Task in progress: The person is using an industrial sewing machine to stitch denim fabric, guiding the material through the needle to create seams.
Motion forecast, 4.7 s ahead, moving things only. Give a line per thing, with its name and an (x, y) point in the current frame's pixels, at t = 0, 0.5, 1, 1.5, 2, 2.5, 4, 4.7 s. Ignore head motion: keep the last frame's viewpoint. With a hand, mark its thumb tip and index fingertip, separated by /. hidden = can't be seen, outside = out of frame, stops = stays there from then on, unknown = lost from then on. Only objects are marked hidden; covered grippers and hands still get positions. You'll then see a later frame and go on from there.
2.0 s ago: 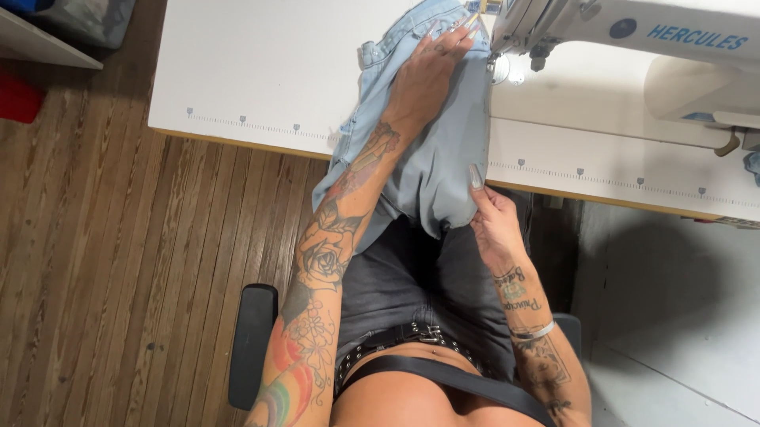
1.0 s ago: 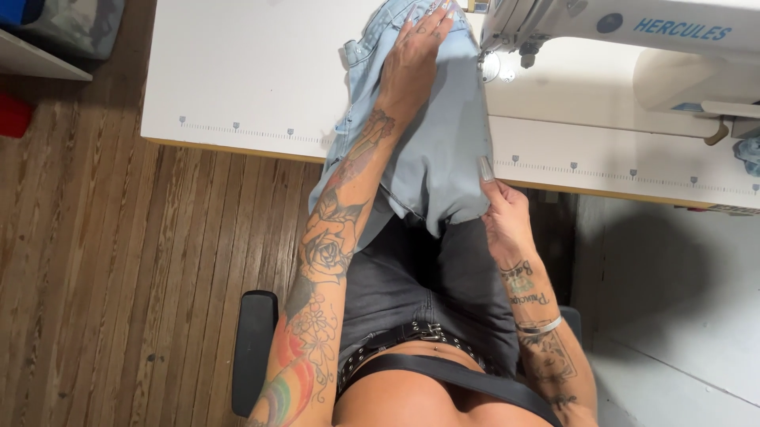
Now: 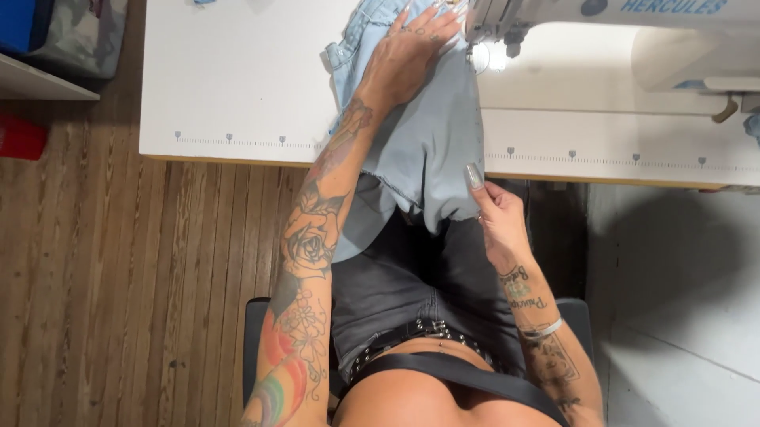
light blue ripped jeans: (425, 119) (408, 119) (408, 129) (401, 125) (427, 126) (411, 125) (401, 117) (400, 114)
left hand: (429, 43)/(456, 28) (313, 143)/(270, 121) (378, 172)/(364, 190) (302, 56)/(306, 76) (414, 84)/(439, 39) (422, 55)/(444, 34) (425, 45)/(450, 32) (424, 41)/(449, 28)
right hand: (471, 180)/(465, 192) (470, 195)/(465, 198) (476, 190)/(462, 177) (453, 194)/(443, 175) (461, 209)/(438, 214) (456, 217)/(432, 223) (441, 187)/(435, 211) (447, 193)/(430, 201)

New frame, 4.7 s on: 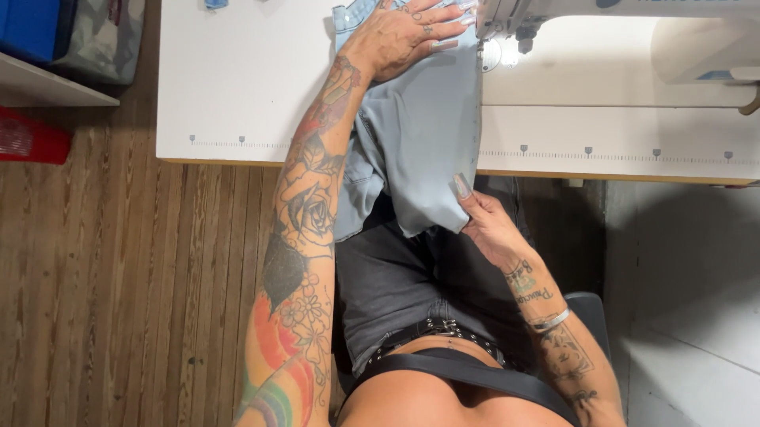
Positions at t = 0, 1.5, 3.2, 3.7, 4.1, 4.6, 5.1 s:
light blue ripped jeans: (413, 113) (412, 111) (411, 94) (410, 98) (406, 105) (388, 102) (398, 41)
left hand: (438, 39)/(463, 25) (440, 35)/(465, 26) (440, 19)/outside (312, 75)/(267, 62) (353, 242)/(299, 213) (232, 202)/(198, 188) (221, 53)/(194, 16)
right hand: (461, 192)/(444, 200) (464, 189)/(449, 203) (464, 175)/(487, 206) (463, 187)/(474, 203) (467, 187)/(460, 185) (471, 187)/(464, 180) (470, 182)/(461, 179)

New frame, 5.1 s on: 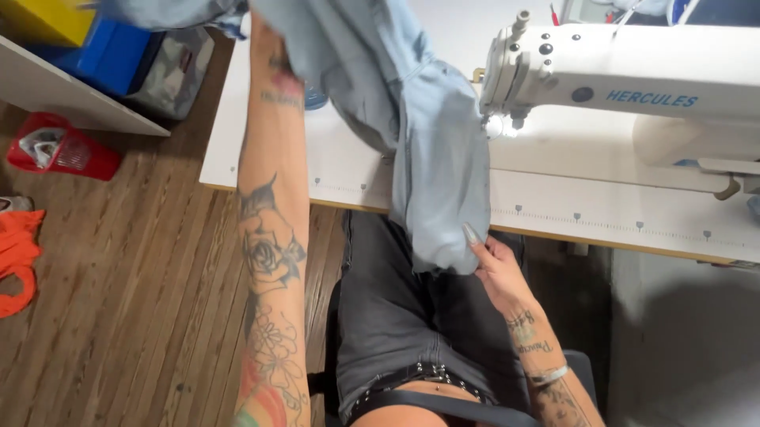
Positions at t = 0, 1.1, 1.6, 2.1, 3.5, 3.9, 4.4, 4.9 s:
light blue ripped jeans: (416, 113) (406, 127) (404, 119) (402, 85) (428, 171) (429, 173) (431, 170) (434, 168)
left hand: (272, 108)/(256, 78) (419, 101)/(403, 18) (402, 86)/(411, 69) unknown
right hand: (469, 236)/(461, 233) (473, 237)/(462, 230) (468, 236)/(455, 231) (451, 247)/(440, 245) (442, 261)/(431, 270) (439, 261)/(433, 275) (439, 262)/(427, 264) (443, 258)/(431, 264)

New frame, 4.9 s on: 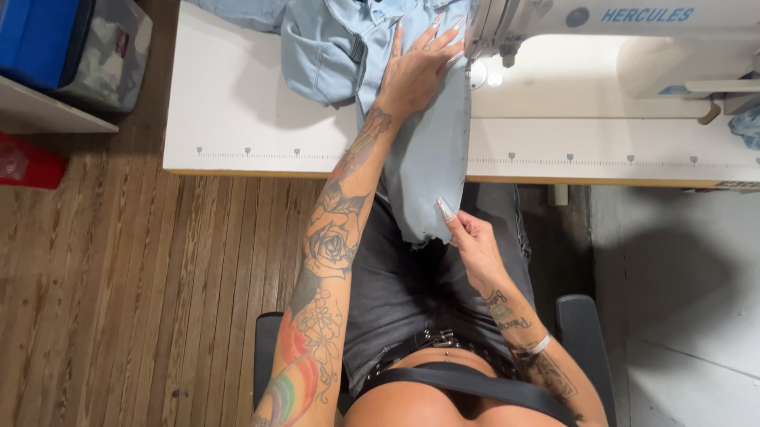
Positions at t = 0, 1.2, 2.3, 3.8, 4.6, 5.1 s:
light blue ripped jeans: (422, 119) (418, 105) (415, 103) (420, 102) (429, 130) (423, 122)
left hand: (439, 57)/(461, 48) (446, 54)/(457, 50) (448, 43)/(450, 41) (438, 38)/(449, 19) (426, 218)/(414, 201) (411, 219)/(408, 215)
right hand: (444, 210)/(431, 220) (443, 175)/(467, 200) (437, 177)/(465, 205) (440, 179)/(471, 205) (482, 188)/(471, 182) (462, 213)/(459, 201)

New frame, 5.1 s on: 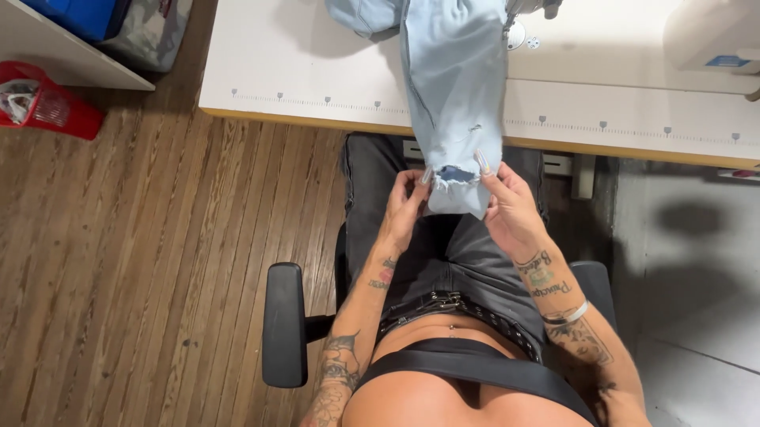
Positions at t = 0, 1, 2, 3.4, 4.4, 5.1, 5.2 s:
light blue ripped jeans: (451, 81) (449, 89) (446, 161) (433, 148) (443, 125) (444, 140) (446, 141)
left hand: (429, 178)/(427, 177) (391, 133)/(398, 131) (433, 260)/(401, 261) (362, 212)/(354, 222) (472, 26)/(472, 36) (458, 61)/(494, 32) (459, 60)/(495, 32)
right hand: (481, 174)/(478, 163) (457, 190)/(476, 157) (472, 198)/(473, 191) (443, 250)/(436, 258) (462, 164)/(459, 188) (461, 195)/(453, 214) (462, 195)/(453, 214)

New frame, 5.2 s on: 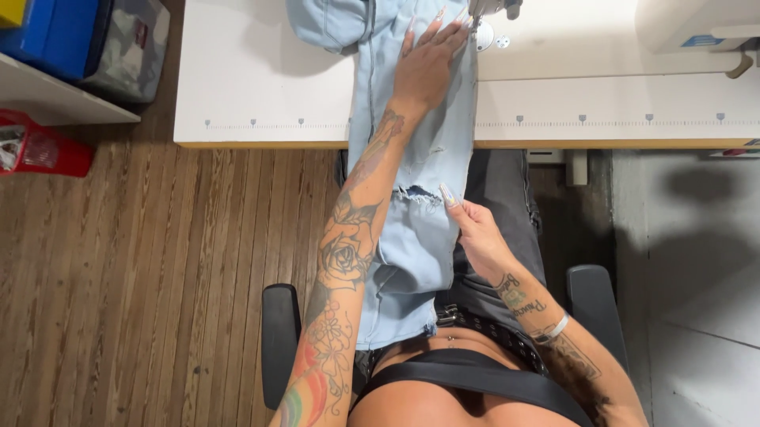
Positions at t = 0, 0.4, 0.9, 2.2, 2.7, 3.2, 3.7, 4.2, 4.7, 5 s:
light blue ripped jeans: (427, 142) (426, 141) (427, 141) (425, 129) (428, 128) (427, 126) (427, 135) (429, 129) stops
left hand: (432, 57)/(466, 24) (433, 61)/(464, 25) (431, 62)/(465, 25) (437, 18)/(446, 17) (431, 27)/(440, 27) (451, 48)/(459, 24) (443, 40)/(454, 20) (435, 35)/(449, 27) (439, 43)/(456, 17) (443, 44)/(450, 21)
right hand: (449, 198)/(442, 217) (458, 200)/(451, 220) (456, 199)/(446, 217) (448, 167)/(441, 192) (450, 165)/(439, 188) (450, 163)/(444, 183) (457, 158)/(450, 178) (457, 149)/(452, 170) (449, 131)/(441, 151) (451, 150)/(450, 176)

